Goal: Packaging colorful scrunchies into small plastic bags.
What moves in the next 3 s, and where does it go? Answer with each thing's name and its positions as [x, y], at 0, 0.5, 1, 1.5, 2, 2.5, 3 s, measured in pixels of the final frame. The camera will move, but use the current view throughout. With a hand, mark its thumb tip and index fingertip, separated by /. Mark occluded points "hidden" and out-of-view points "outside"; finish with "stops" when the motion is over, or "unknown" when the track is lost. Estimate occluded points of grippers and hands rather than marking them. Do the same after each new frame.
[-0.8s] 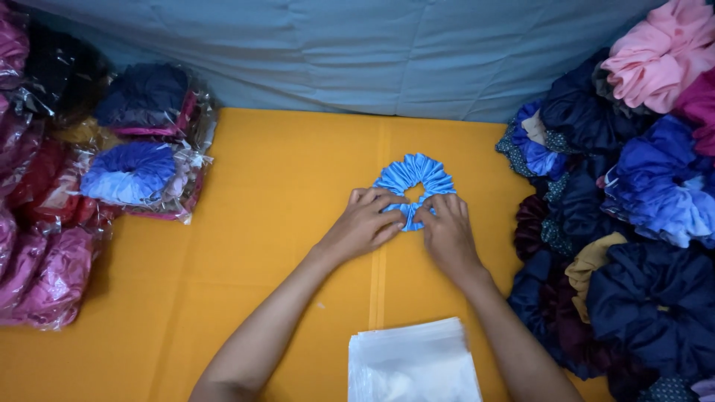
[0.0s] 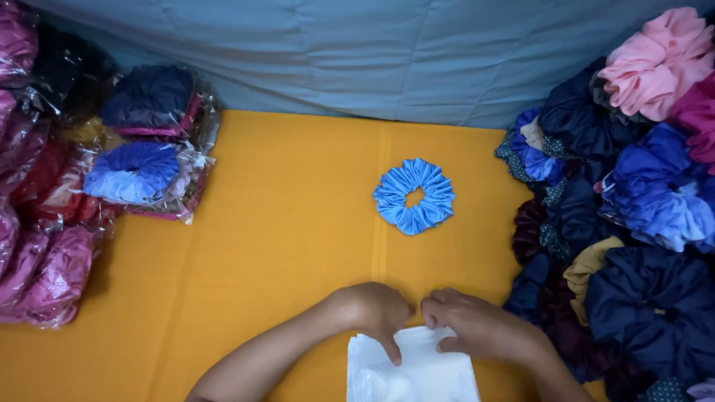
light blue satin scrunchie: [414, 197] [414, 197] [414, 197] [415, 201] [456, 193] [489, 183] [432, 245]
small clear plastic bag: [411, 367] [414, 366] [412, 291] [389, 269] [390, 226] [402, 197] [394, 191]
left hand: [399, 366]/[390, 329] [387, 329]/[392, 333] [370, 259]/[381, 255] [358, 227]/[359, 225] [361, 195]/[367, 195] [392, 209]/[394, 204] [401, 226]/[399, 220]
right hand: [446, 348]/[438, 332] [435, 325]/[444, 329] [426, 204]/[394, 195] [413, 202]/[391, 195] [461, 184]/[459, 156] [499, 176]/[518, 151] [432, 235]/[422, 211]

